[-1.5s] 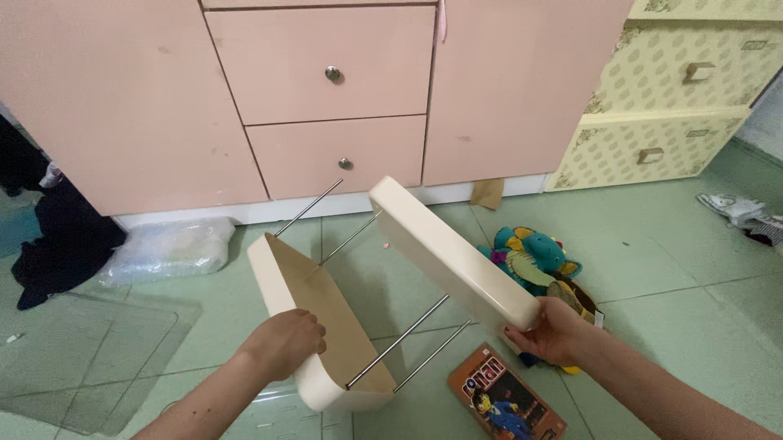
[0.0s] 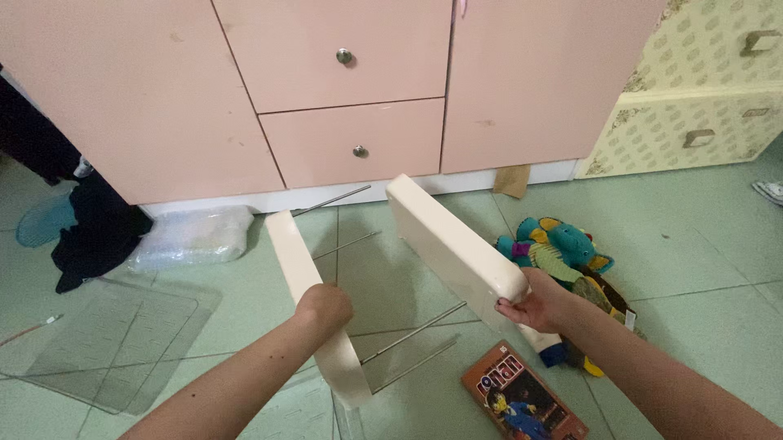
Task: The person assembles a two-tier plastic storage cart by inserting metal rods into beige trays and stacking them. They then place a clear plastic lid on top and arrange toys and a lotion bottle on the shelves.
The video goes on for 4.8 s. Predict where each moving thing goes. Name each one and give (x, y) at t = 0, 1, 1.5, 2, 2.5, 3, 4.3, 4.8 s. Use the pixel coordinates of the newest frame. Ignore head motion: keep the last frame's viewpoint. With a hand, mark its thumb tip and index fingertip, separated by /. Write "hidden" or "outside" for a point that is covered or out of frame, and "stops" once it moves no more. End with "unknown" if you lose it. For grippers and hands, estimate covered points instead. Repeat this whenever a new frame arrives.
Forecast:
beige plastic tray: (453, 252) (462, 240) (430, 258) (427, 250) (428, 249) (431, 252) stops
left hand: (320, 320)/(323, 319) (324, 324)/(348, 317) (396, 318)/(394, 316) (436, 319)/(439, 312) (441, 319)/(441, 315) (442, 323)/(440, 321) (443, 323)/(439, 324) (446, 328)/(441, 329)
right hand: (520, 273)/(516, 294) (492, 300)/(493, 303) (489, 303)/(491, 314) (486, 302)/(486, 307) (484, 301)/(476, 306) (480, 304)/(477, 313) (475, 311)/(467, 315) (460, 268)/(452, 275)

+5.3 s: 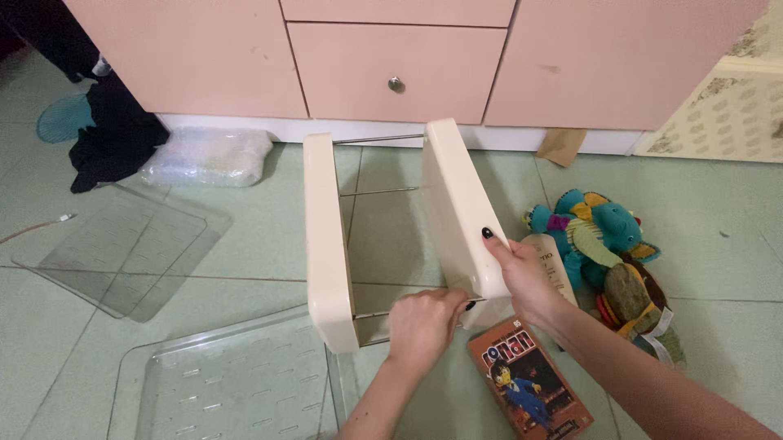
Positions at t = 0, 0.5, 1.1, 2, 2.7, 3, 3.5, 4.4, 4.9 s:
beige tray with four metal rods: (328, 242) (331, 241) (328, 239) (321, 230) (269, 205) (270, 184) (262, 202) (266, 209) (269, 208)
beige plastic tray: (466, 220) (469, 221) (468, 221) (474, 228) (468, 232) (462, 218) (449, 210) (447, 214) (440, 212)
left hand: (465, 305)/(460, 307) (467, 305)/(460, 306) (400, 389)/(421, 365) (363, 333)/(364, 320) (324, 303)/(302, 279) (314, 258)/(296, 242) (333, 199)/(320, 195) (346, 194)/(325, 197) (348, 191)/(334, 195)
right hand: (489, 237)/(474, 245) (490, 238)/(475, 245) (508, 289)/(505, 277) (496, 308)/(490, 304) (478, 217)/(471, 223) (468, 177)/(456, 182) (478, 197)/(468, 188) (472, 191)/(462, 184) (482, 173)/(466, 178)

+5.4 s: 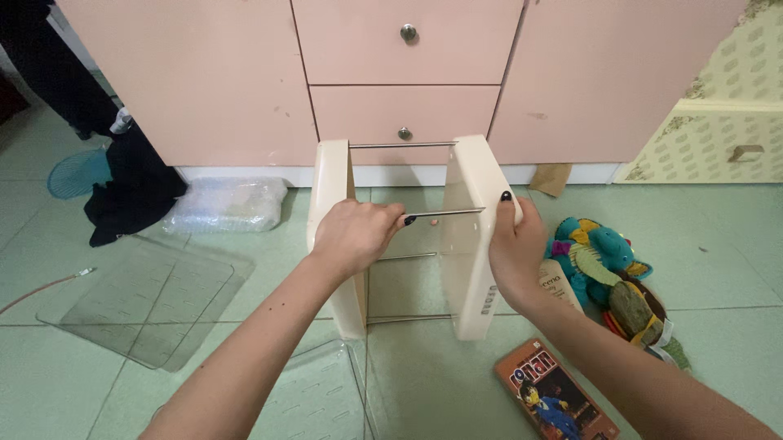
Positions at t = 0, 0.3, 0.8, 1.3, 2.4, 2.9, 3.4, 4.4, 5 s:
beige tray with four metal rods: (335, 236) (337, 235) (334, 233) (338, 230) (341, 234) (345, 230) (343, 225) (345, 251) (333, 266)
beige plastic tray: (475, 232) (476, 233) (477, 226) (478, 224) (478, 229) (484, 227) (481, 236) (479, 255) (457, 246)
left hand: (403, 220)/(388, 225) (403, 220)/(389, 226) (356, 165)/(326, 138) (354, 170)/(341, 127) (343, 147)/(332, 126) (359, 312)/(367, 293) (335, 270)/(342, 256) (340, 242)/(348, 237) (330, 236)/(331, 239)
right hand: (507, 202)/(495, 210) (502, 203)/(498, 209) (502, 155)/(487, 176) (481, 147)/(488, 151) (506, 151)/(477, 168) (499, 280)/(494, 267) (497, 247)/(485, 232) (481, 239)/(479, 235) (463, 232)/(461, 236)

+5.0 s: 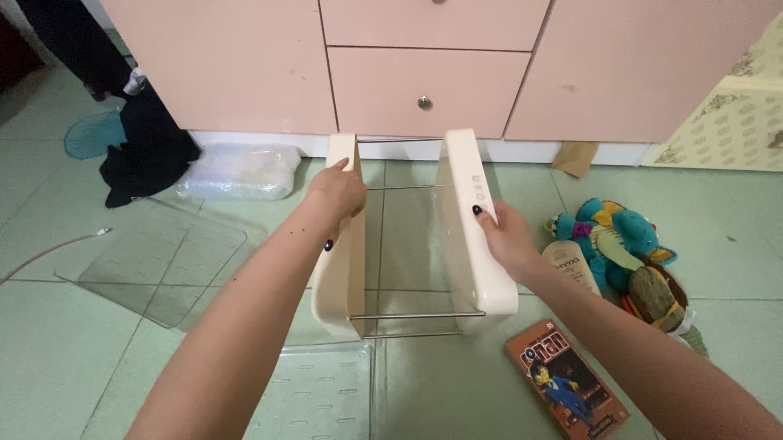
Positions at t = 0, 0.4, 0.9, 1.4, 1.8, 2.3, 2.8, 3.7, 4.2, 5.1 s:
beige tray with four metal rods: (343, 242) (341, 246) (343, 237) (344, 227) stops
left hand: (340, 210)/(341, 214) (346, 208)/(348, 208) (388, 269)/(401, 251) (455, 305)/(445, 299) (473, 286)/(481, 280) (472, 285)/(463, 289) (477, 284)/(469, 284) (473, 283)/(483, 279) (474, 285)/(474, 283) (474, 289)/(470, 279)
right hand: (481, 214)/(478, 217) (476, 211)/(476, 214) (484, 210)/(488, 207) (493, 277)/(496, 261) (507, 275)/(501, 253) (512, 277)/(506, 258) (508, 271)/(505, 254) (504, 256)/(501, 245) (502, 276)/(503, 250) (511, 284)/(511, 270)

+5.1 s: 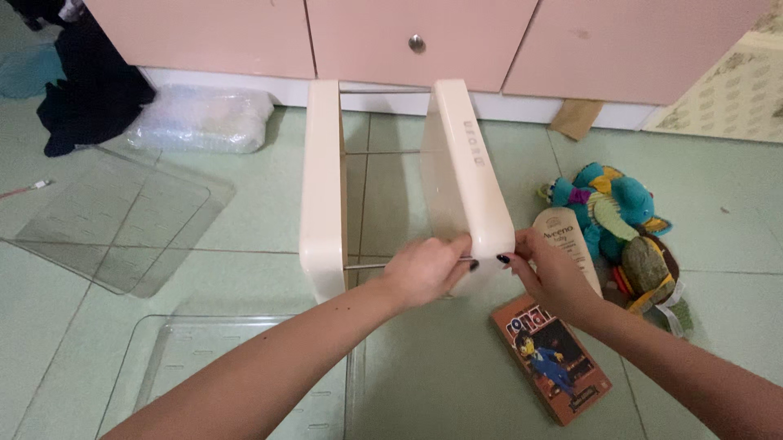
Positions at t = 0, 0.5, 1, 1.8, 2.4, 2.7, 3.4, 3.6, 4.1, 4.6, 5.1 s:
beige tray with four metal rods: (324, 191) (331, 195) (328, 195) (301, 225) (307, 186) (311, 170) (323, 174) (310, 171) (315, 162) stops
beige plastic tray: (466, 183) (467, 188) (469, 189) (491, 222) (514, 198) (505, 189) (499, 192) (496, 196) (508, 194) (504, 192) (508, 186)
left hand: (468, 265)/(464, 254) (355, 263)/(346, 208) (310, 295)/(354, 227) (265, 166)/(315, 148) (301, 99)/(337, 73) (324, 61)/(340, 36) (341, 86)/(334, 60) (432, 157)/(425, 129) (480, 183)/(494, 174) (478, 179)/(498, 167) (431, 170)/(411, 161)
right hand: (510, 260)/(510, 245) (505, 259)/(512, 238) (497, 278)/(500, 252) (539, 221)/(528, 217) (552, 135)/(537, 141) (542, 111)/(523, 121) (567, 89)/(537, 108) (563, 154)/(540, 161) (541, 200)/(525, 186) (551, 194)/(531, 185) (578, 174)/(576, 125)

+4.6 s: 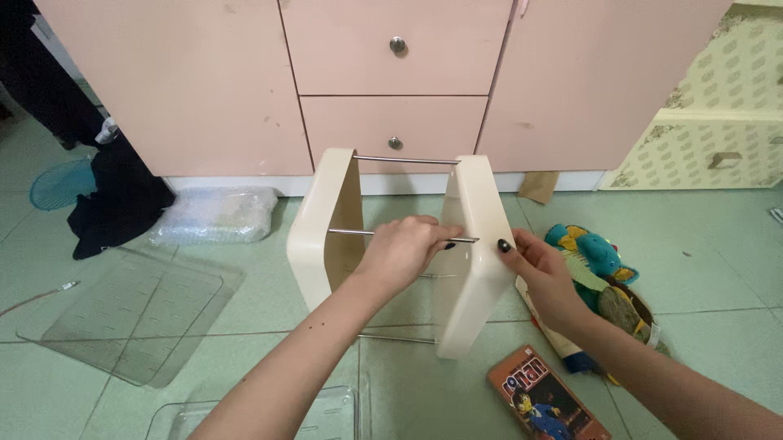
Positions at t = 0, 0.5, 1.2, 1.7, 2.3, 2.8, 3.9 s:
beige tray with four metal rods: (325, 242) (325, 239) (337, 234) (336, 242) (329, 236) (328, 244) (381, 290)
beige plastic tray: (473, 251) (470, 245) (462, 231) (458, 230) (461, 230) (464, 236) (454, 227)
left hand: (446, 243)/(461, 233) (411, 239)/(396, 234) (325, 208)/(335, 156) (363, 225)/(364, 185) (410, 226)/(417, 219) (380, 210)/(366, 186) (313, 267)/(305, 255)
right hand: (507, 248)/(493, 243) (514, 233)/(508, 199) (501, 234)/(492, 177) (478, 225)/(463, 189) (475, 200)/(476, 180) (485, 198)/(481, 199) (361, 225)/(377, 195)

